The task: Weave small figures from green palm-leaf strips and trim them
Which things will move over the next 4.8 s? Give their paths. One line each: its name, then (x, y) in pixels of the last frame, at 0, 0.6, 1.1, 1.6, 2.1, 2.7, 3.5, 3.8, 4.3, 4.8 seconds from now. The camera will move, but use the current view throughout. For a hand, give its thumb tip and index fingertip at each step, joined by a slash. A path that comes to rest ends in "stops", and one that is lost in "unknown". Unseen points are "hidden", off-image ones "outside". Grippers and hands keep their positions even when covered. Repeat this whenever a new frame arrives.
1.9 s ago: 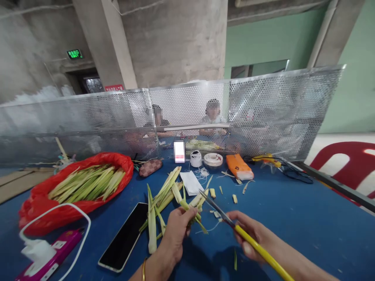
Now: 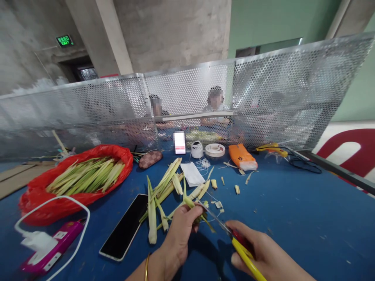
scissors with red and yellow handles: (232, 237) (234, 233) (248, 208) (249, 214) (256, 228) (259, 236) (259, 236) (260, 236) (253, 220) (248, 206)
woven green palm-leaf figure: (196, 208) (200, 210) (205, 205) (202, 203) (205, 209) (202, 211) (202, 213) (203, 212) (202, 204) (204, 204)
left hand: (203, 207)/(205, 209) (206, 205)/(207, 209) (209, 209)/(208, 199) (207, 209)/(205, 200) (209, 217)/(210, 213) (204, 224)/(209, 215) (203, 225)/(208, 217) (203, 223)/(207, 217) (206, 213)/(208, 206) (207, 208)/(208, 204)
right hand: (233, 258)/(224, 241) (228, 246)/(221, 234) (244, 223)/(240, 198) (247, 234)/(236, 205) (265, 253)/(240, 219) (271, 264)/(250, 241) unknown

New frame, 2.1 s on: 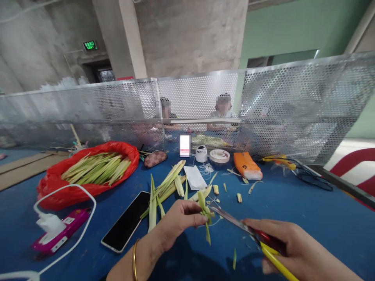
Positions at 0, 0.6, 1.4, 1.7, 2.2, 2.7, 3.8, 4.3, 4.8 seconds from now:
scissors with red and yellow handles: (257, 238) (258, 246) (259, 247) (259, 247) (254, 229) (249, 215) (250, 223) (250, 225) (258, 223)
woven green palm-leaf figure: (205, 212) (202, 214) (202, 215) (203, 215) (203, 207) (205, 207) (231, 239) (229, 233) (235, 238)
left hand: (209, 221)/(210, 217) (203, 227)/(209, 219) (202, 227)/(208, 221) (203, 225)/(206, 220) (206, 216)/(209, 210) (208, 211)/(209, 208) (237, 250)/(239, 240) (233, 243)/(231, 231) (231, 233)/(232, 239)
right hand: (263, 264)/(240, 227) (270, 276)/(249, 250) unknown

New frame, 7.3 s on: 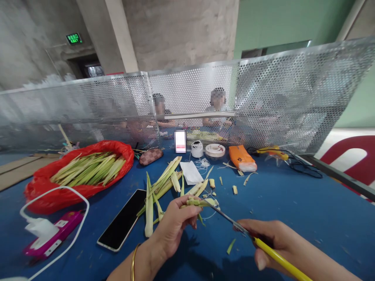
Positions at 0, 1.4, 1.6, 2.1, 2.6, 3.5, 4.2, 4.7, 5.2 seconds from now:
scissors with red and yellow handles: (248, 235) (244, 227) (244, 231) (244, 239) (242, 238) (247, 241) (245, 214) (252, 234) (252, 234)
woven green palm-leaf figure: (199, 204) (202, 209) (204, 216) (206, 223) (207, 224) (209, 229) (208, 213) stops
left hand: (202, 209)/(202, 204) (201, 205)/(207, 206) (203, 206)/(210, 214) (210, 214)/(217, 223) (209, 214)/(217, 222) (212, 217)/(217, 224) (204, 205)/(205, 206) stops
right hand: (251, 263)/(240, 250) (246, 258)/(230, 217) (252, 267)/(232, 223) (247, 275)/(235, 245) (241, 267)/(233, 252) (248, 260)/(240, 254) (255, 218)/(247, 209) (211, 211)/(211, 209) (212, 214)/(213, 210)

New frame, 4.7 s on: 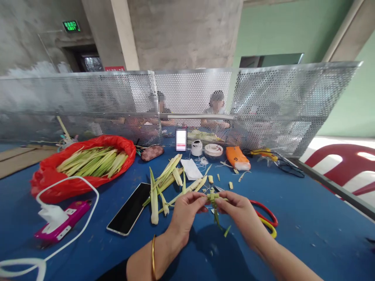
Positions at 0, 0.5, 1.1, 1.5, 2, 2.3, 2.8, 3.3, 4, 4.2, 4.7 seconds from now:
woven green palm-leaf figure: (213, 200) (211, 201) (215, 202) (215, 202) (215, 205) (214, 200) (216, 204) (213, 198) (209, 201) (210, 202) (213, 211)
left hand: (208, 197)/(208, 198) (209, 197)/(207, 198) (215, 203)/(215, 203) (216, 203)/(216, 204) (213, 202)/(213, 207) (220, 205)/(217, 204) (225, 215)/(225, 233) (218, 205)/(217, 220) (216, 202)/(215, 202) (214, 201)/(213, 206) (213, 197)/(212, 209)
right hand: (213, 199)/(212, 199) (214, 201)/(214, 200) (220, 198)/(221, 200) (220, 198)/(219, 198) (214, 204)/(214, 205) (216, 200)/(216, 198) (218, 199)/(219, 207) (219, 198)/(217, 203) (217, 201)/(216, 209) (216, 201)/(218, 210) (213, 204)/(214, 208)

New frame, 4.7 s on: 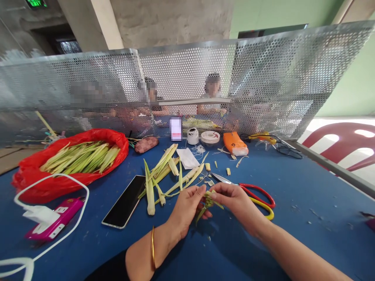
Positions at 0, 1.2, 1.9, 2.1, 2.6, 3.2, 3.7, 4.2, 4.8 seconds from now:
woven green palm-leaf figure: (208, 200) (216, 189) (217, 187) (217, 189) (211, 196) (198, 186) stops
left hand: (208, 186)/(208, 197) (212, 191)/(215, 205) (216, 206)/(209, 206) (215, 209)/(209, 210) (221, 207)/(219, 208) (208, 190)/(204, 193) (209, 192)/(204, 194) stops
right hand: (208, 193)/(209, 196) (216, 185)/(220, 193) (217, 184)/(221, 191) (216, 184)/(222, 192) (209, 193)/(214, 198) (204, 203)/(209, 210) (210, 198)/(216, 209) (203, 204)/(209, 213) (208, 203)/(214, 211)

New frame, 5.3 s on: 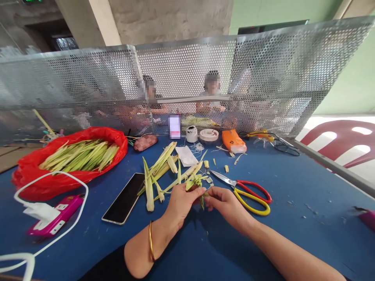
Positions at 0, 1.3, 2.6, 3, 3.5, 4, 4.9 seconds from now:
woven green palm-leaf figure: (196, 183) (198, 185) (204, 180) (210, 186) (209, 187) (208, 197) (205, 194)
left hand: (209, 188)/(203, 191) (208, 191)/(202, 194) (208, 190)/(206, 192) (215, 201)/(214, 207) (217, 201)/(212, 206) (210, 190)/(205, 189) (207, 189)/(202, 188)
right hand: (205, 197)/(207, 204) (206, 198)/(209, 204) (205, 192)/(208, 197) (206, 193)/(214, 198) (207, 191)/(215, 197) (200, 198)/(204, 201) (200, 201)/(207, 207)

